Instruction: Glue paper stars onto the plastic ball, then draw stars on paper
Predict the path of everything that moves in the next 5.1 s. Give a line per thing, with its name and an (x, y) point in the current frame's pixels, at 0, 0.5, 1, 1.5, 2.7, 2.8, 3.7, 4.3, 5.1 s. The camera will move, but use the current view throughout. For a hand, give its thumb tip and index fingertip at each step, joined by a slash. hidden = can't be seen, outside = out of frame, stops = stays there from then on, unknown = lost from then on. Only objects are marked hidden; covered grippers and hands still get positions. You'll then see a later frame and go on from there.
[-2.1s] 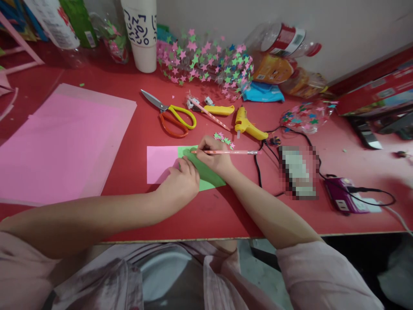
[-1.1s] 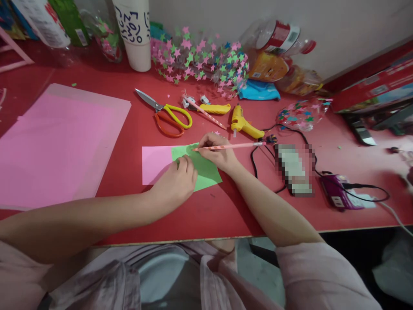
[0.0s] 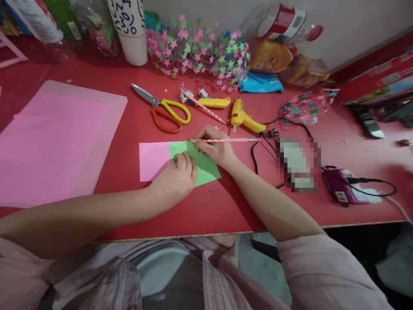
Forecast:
pink pencil with eraser: (226, 140) (230, 140) (231, 140) (225, 144) (228, 145) (227, 147) (234, 136) (230, 144) (225, 140)
green paper sheet: (197, 163) (197, 163) (197, 163) (197, 163) (197, 163) (197, 163) (197, 163) (188, 164) (188, 164)
right hand: (196, 141)/(199, 142) (199, 143)/(203, 145) (200, 145)/(204, 145) (195, 145)/(199, 146) (200, 143)/(203, 145) (198, 145)/(203, 146) (202, 129)/(206, 138) (196, 145)/(198, 144) (194, 142)/(197, 144)

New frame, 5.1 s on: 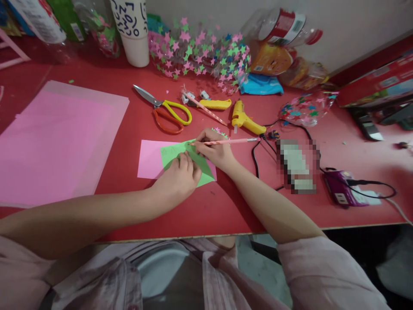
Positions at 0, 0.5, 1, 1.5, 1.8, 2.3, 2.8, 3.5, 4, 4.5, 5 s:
pink pencil with eraser: (226, 142) (224, 143) (230, 142) (226, 146) (222, 147) (223, 149) (225, 149) (223, 152) (234, 137) (213, 154) (208, 153)
small pink paper strip: (157, 159) (157, 159) (157, 159) (157, 159) (157, 159) (157, 159) (157, 159) (157, 159) (157, 158) (158, 168) (160, 169)
left hand: (188, 170)/(191, 162) (188, 170)/(190, 163) (188, 171)/(190, 163) (187, 171)/(190, 163) (188, 171)/(191, 162) (187, 171)/(190, 163) (188, 170)/(190, 163) (189, 170)/(191, 163) (187, 168)/(193, 156) (158, 153)/(161, 150) (157, 166)/(166, 160)
right hand: (195, 143)/(199, 145) (196, 142)/(199, 144) (198, 145)/(203, 146) (197, 146)/(200, 148) (192, 146)/(197, 147) (195, 146)/(198, 148) (198, 144)/(201, 146) (196, 150)/(199, 152) (201, 129)/(205, 138) (182, 157)/(181, 155) (178, 155)/(182, 157)

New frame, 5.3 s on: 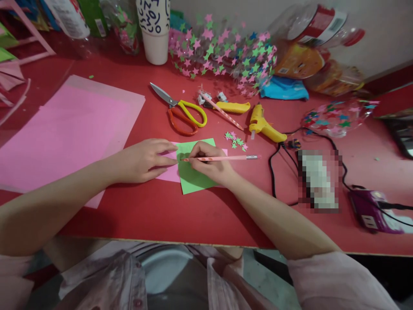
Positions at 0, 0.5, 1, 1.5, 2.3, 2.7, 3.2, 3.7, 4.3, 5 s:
pink pencil with eraser: (222, 158) (222, 157) (220, 158) (226, 157) (219, 163) (221, 162) (226, 161) (226, 162) (222, 168) (231, 162)

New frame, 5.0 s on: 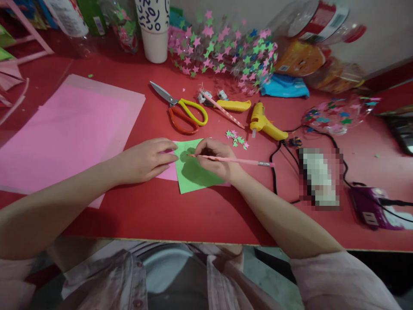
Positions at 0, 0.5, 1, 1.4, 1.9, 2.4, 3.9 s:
pink pencil with eraser: (232, 160) (230, 155) (230, 154) (232, 154) (234, 152) (234, 153) (233, 157)
left hand: (170, 164)/(177, 160) (170, 162)/(176, 158) (170, 162)/(176, 158) (170, 162)/(176, 158) (173, 176)/(184, 161) (174, 175)/(182, 161) (174, 172)/(182, 162)

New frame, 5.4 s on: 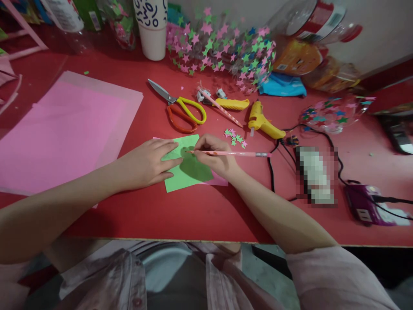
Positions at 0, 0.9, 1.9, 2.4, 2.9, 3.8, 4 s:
pink pencil with eraser: (230, 153) (225, 152) (231, 152) (222, 158) (222, 158) (227, 161) (224, 163)

